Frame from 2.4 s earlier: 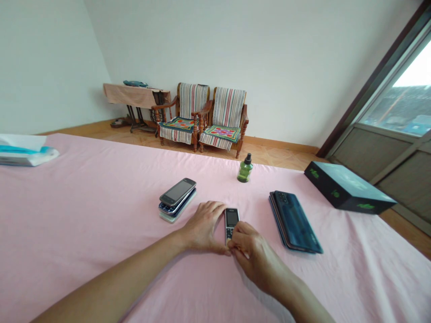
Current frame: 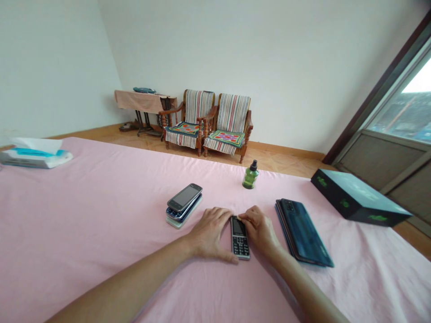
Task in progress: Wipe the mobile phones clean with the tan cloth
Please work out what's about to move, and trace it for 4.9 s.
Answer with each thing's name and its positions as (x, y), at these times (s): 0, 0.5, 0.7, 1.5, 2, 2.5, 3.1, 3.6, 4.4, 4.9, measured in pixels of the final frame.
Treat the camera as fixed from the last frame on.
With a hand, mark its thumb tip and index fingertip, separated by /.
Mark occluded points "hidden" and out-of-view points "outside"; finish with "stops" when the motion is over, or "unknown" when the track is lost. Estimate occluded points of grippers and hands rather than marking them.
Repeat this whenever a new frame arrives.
silver and black keypad phone: (240, 238) (239, 236) (239, 236) (240, 237) (240, 237) (243, 247) (239, 233) (240, 233) (244, 237) (245, 239)
tan cloth: (240, 218) (245, 243) (245, 253) (252, 251) (267, 254) (264, 269) (265, 253) (270, 253) (254, 235) (261, 235)
left hand: (241, 265)/(238, 217) (241, 266)/(238, 216) (241, 267)/(237, 216) (237, 264)/(237, 216) (240, 269)/(239, 214) (240, 288)/(250, 226) (230, 242)/(239, 233) (231, 239)/(240, 232) (235, 241)/(242, 243) (235, 242)/(240, 244)
right hand: (243, 218)/(238, 222) (248, 244)/(243, 255) (249, 255)/(242, 267) (257, 254)/(251, 263) (253, 245)/(251, 251) (251, 247)/(249, 252) (253, 243)/(251, 249) (260, 243)/(256, 246) (260, 244)/(249, 234) (265, 243)/(256, 237)

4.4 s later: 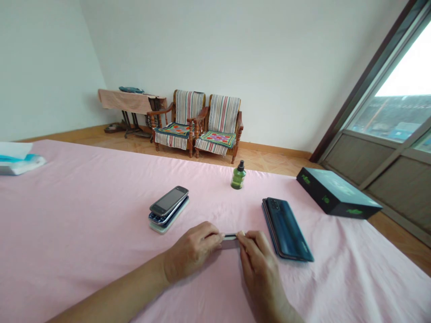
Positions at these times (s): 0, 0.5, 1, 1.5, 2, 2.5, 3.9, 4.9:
tan cloth: (238, 236) (245, 236) (235, 237) hidden hidden hidden (247, 230) (253, 231)
left hand: (219, 244)/(226, 245) (220, 245)/(225, 246) (223, 246)/(227, 237) (222, 246)/(228, 229) (222, 247)/(227, 228) (222, 247)/(228, 230) (222, 246)/(223, 246) (221, 245)/(222, 245)
right hand: (245, 245)/(234, 236) (249, 244)/(240, 238) (243, 248)/(232, 239) (225, 248)/(214, 238) (222, 251)/(210, 241) (227, 251)/(214, 242) (252, 233)/(244, 232) (257, 231)/(249, 230)

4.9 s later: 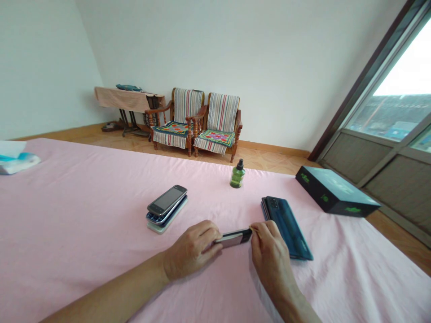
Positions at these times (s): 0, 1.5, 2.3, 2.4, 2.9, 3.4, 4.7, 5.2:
silver and black keypad phone: (231, 239) (229, 236) (225, 231) (226, 234) (220, 228) (223, 234) stops
tan cloth: (253, 230) (253, 234) (242, 236) (237, 239) (248, 234) (233, 248) (236, 251) (231, 240)
left hand: (220, 245)/(221, 245) (218, 240)/(220, 240) (217, 232)/(223, 224) (218, 238)/(226, 230) (214, 233)/(218, 227) (219, 245)/(223, 238) (217, 239)/(219, 235) (217, 239)/(221, 235)
right hand: (256, 231)/(249, 229) (251, 232)/(245, 231) (242, 239)/(233, 233) (239, 242)/(229, 236) (247, 236)/(239, 221) (236, 249)/(226, 238) (236, 250)/(227, 241) (237, 248)/(226, 235)

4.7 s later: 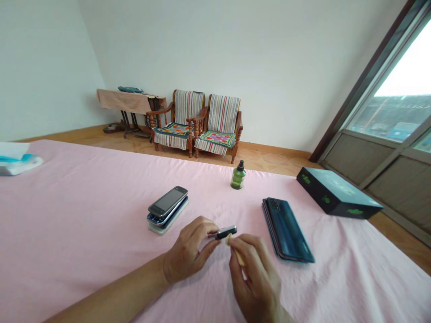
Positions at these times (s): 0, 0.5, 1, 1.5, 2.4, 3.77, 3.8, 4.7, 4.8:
tan cloth: (236, 252) (231, 241) (237, 249) (235, 252) (243, 241) (238, 231) (238, 231) (244, 231) (249, 228)
right hand: (237, 251)/(227, 242) (237, 249)/(227, 236) (240, 250)/(229, 240) (239, 252)/(225, 241) (242, 238)/(233, 224) (240, 234)/(232, 225) (240, 234)/(232, 225) (245, 232)/(236, 227) (250, 228)/(243, 225)

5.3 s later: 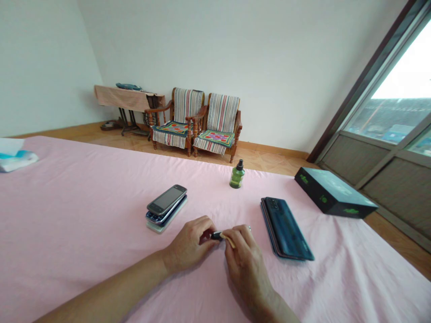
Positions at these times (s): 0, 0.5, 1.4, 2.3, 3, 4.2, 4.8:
tan cloth: (229, 240) (219, 239) (228, 243) (230, 235) (232, 233) (241, 221) (236, 223)
right hand: (231, 241)/(220, 240) (227, 244)/(215, 245) (231, 246)/(221, 249) (232, 237)/(227, 242) (231, 233)/(226, 238) (241, 223)/(234, 222) (239, 230)/(231, 220)

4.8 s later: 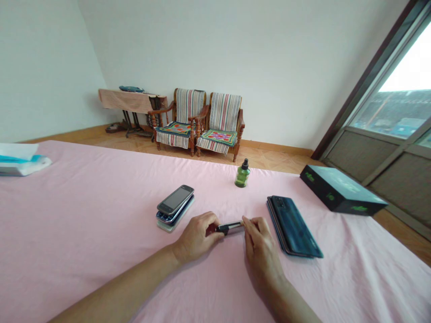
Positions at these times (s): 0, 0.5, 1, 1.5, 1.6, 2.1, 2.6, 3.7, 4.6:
silver and black keypad phone: (232, 228) (236, 228) (233, 219) (232, 213) (232, 215) (229, 224) (231, 225) (231, 232) (233, 244)
tan cloth: (243, 222) (253, 218) (253, 231) (257, 227) (258, 224) (248, 228) hidden (245, 258) (240, 223)
left hand: (223, 234)/(220, 234) (220, 234)/(218, 232) (222, 223)/(216, 225) (221, 217)/(217, 220) (222, 217)/(218, 221) (223, 229)/(224, 230) (222, 230)/(228, 231) (229, 271)/(228, 204) (232, 276)/(233, 222)
right hand: (247, 228)/(238, 219) (256, 221)/(248, 223) (255, 218)/(246, 219) (258, 216)/(256, 212) (253, 220)/(250, 215) (249, 230)/(241, 229) (244, 244)/(230, 237) (231, 240)/(232, 244) (240, 221)/(233, 224)

